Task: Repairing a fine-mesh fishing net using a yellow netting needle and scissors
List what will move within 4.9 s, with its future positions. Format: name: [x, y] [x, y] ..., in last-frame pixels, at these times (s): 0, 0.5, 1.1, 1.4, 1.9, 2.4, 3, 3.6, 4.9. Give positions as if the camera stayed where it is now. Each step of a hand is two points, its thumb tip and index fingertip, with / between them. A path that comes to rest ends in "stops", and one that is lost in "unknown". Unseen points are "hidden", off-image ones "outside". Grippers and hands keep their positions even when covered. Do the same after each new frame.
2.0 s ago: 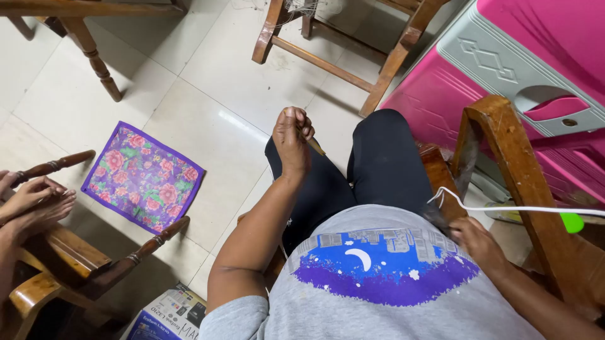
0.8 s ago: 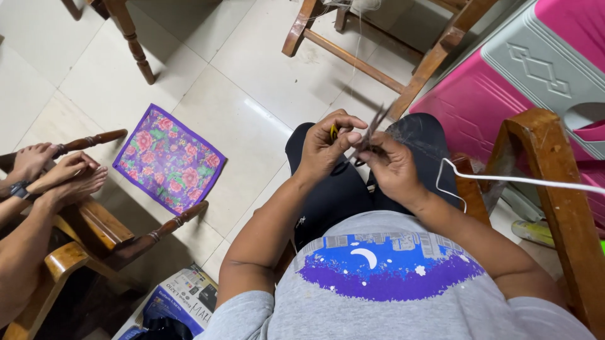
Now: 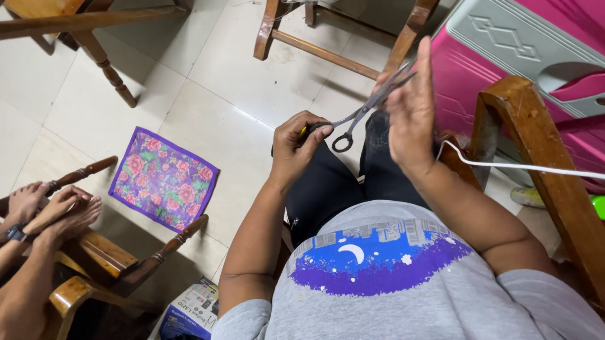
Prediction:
black-handled metal scissors: [364, 110] [342, 95] [334, 88] [314, 81] [327, 94] [322, 95] [326, 108] [322, 103] [289, 78]
yellow netting needle: [303, 131] [289, 124] [288, 130] [278, 136] [271, 148] [270, 156] [271, 179] [271, 198] [245, 239]
left hand: [330, 126]/[328, 129] [311, 113]/[313, 118] [307, 114]/[309, 117] [299, 116]/[295, 121] [315, 129]/[308, 130] [314, 137]/[306, 136] [310, 158]/[303, 156] [300, 183]/[294, 171] [249, 218]/[265, 220]
right hand: [396, 91]/[431, 44] [451, 102]/[438, 108] [345, 151]/[339, 147] [325, 127]/[321, 116] [320, 130]/[320, 129] [314, 127]/[307, 125] [303, 147]/[304, 144] [325, 141]/[322, 131] [317, 106]/[317, 100]

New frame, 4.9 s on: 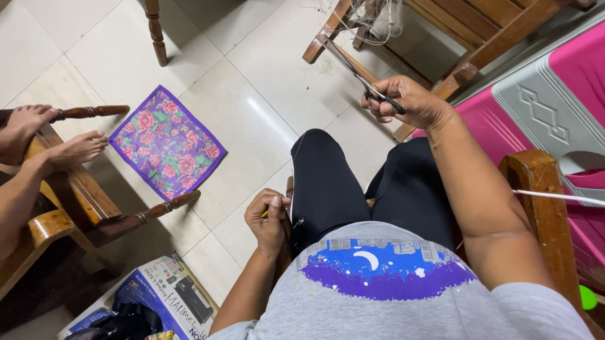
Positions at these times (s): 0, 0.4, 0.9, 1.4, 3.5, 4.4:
black-handled metal scissors: [360, 77] [360, 70] [356, 70] [345, 109] hidden [556, 287]
yellow netting needle: [267, 214] [270, 212] [269, 212] [269, 209] [307, 175] [309, 177]
left hand: [278, 195]/[290, 203] [281, 193]/[293, 201] [281, 193]/[293, 200] [281, 190]/[292, 197] [307, 148]/[318, 158] [306, 154]/[313, 162]
right hand: [379, 110]/[375, 106] [379, 104]/[376, 101] [374, 104]/[374, 101] [363, 140]/[364, 129] [535, 338]/[540, 339] [532, 288]/[530, 290]

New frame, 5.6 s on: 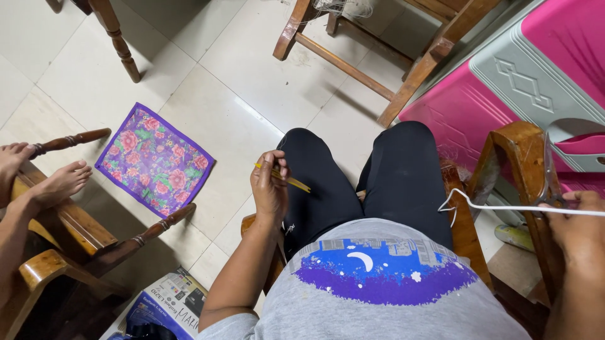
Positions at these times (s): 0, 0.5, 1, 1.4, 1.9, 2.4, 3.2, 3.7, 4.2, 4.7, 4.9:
yellow netting needle: [282, 177] [391, 256] [411, 213] [384, 147] [459, 110] [448, 118] [553, 93] [544, 77] [409, 62] [456, 57] [468, 56]
fine-mesh fishing net: [342, 8] [342, 8] [342, 8] [342, 8] [342, 8] [355, 13] [376, 21] [383, 32] [359, 28] [377, 35] [383, 32]
left hand: [268, 155]/[282, 154] [402, 274]/[436, 266] [373, 172]/[390, 168] [246, 97]/[257, 87] outside unknown
right hand: [544, 203]/[569, 195] [433, 259]/[423, 234] [416, 218]/[403, 220] [385, 149]/[381, 141] [457, 115]/[459, 109] [432, 105]/[430, 103] [566, 70]/[535, 78] [566, 53]/[545, 44] [411, 47]/[379, 43] [457, 30]/[452, 37] [473, 26]/[468, 32]

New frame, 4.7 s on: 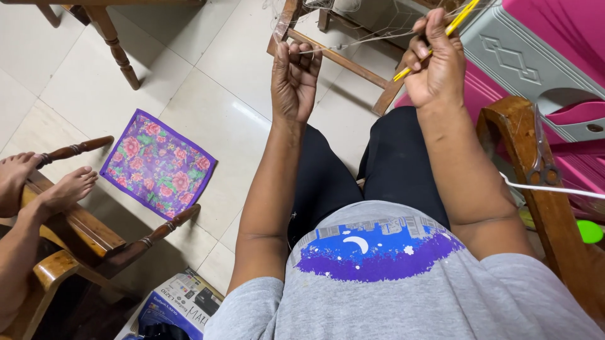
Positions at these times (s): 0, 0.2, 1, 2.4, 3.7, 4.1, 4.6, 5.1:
yellow netting needle: [440, 38] [451, 36] [468, 35] [515, 34] [449, 54] [479, 45] [480, 45] [475, 46]
fine-mesh fishing net: [364, 24] [369, 21] [369, 28] [371, 21] [386, 18] [379, 21] stops
left hand: [280, 46]/[291, 48] [278, 47]/[284, 44] [307, 50]/[308, 52] [300, 36]/[287, 30] [314, 6]/[327, 7] [311, 22]/[322, 27] [307, 30]/[320, 34] [309, 34]/[322, 37]
right hand: [437, 12]/[434, 19] [452, 7]/[449, 12] [481, 4]/[473, 5] [532, 11]/[519, 13] [445, 34]/[443, 35] [477, 21]/[477, 27] [481, 20]/[479, 25] [471, 24]/[468, 28]

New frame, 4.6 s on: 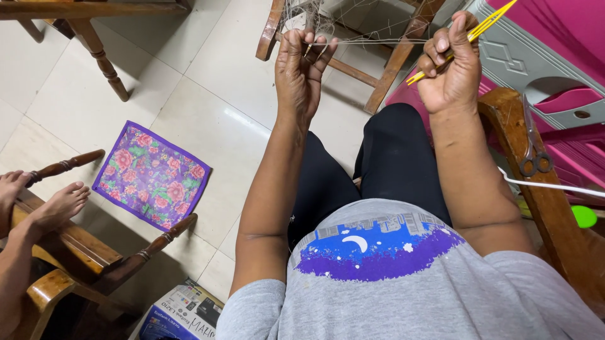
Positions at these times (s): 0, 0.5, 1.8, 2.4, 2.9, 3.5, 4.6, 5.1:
yellow netting needle: [462, 42] [458, 43] [466, 38] [464, 38] [466, 39] [486, 36] [524, 29] [432, 57]
fine-mesh fishing net: [359, 25] [361, 27] [355, 20] [353, 19] [353, 19] [350, 9] outside [362, 1]
left hand: [291, 35]/[305, 39] [294, 38]/[307, 42] [277, 39]/[288, 40] [280, 39]/[289, 35] [289, 40]/[298, 36] [308, 23]/[322, 13] [292, 22]/[299, 20] [391, 28]/[393, 28]
right hand: [461, 17]/[459, 22] [452, 22]/[449, 25] [454, 17]/[452, 16] [450, 16]/[449, 15] [454, 17]/[454, 17] [475, 12]/[476, 14] outside [401, 52]/[410, 25]

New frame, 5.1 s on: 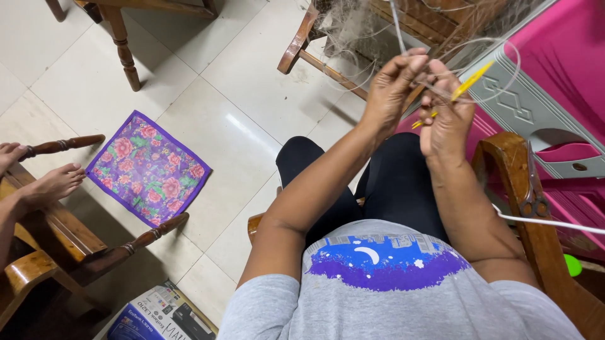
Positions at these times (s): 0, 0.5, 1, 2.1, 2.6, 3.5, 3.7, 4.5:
yellow netting needle: [454, 94] [439, 117] [442, 90] [579, 99] [579, 112] [575, 116] [572, 115] [557, 86]
fine-mesh fishing net: [397, 36] [398, 33] [398, 26] [410, 19] [415, 18] [413, 40] [406, 47] [401, 32]
left hand: [420, 64]/[421, 64] [421, 50]/[421, 51] [424, 70]/[429, 63] unknown
right hand: [428, 86]/[437, 64] [427, 110]/[438, 90] [423, 65]/[432, 44] outside/[589, 69] outside/[584, 83] outside [604, 86]/[602, 81] [586, 57]/[572, 49]

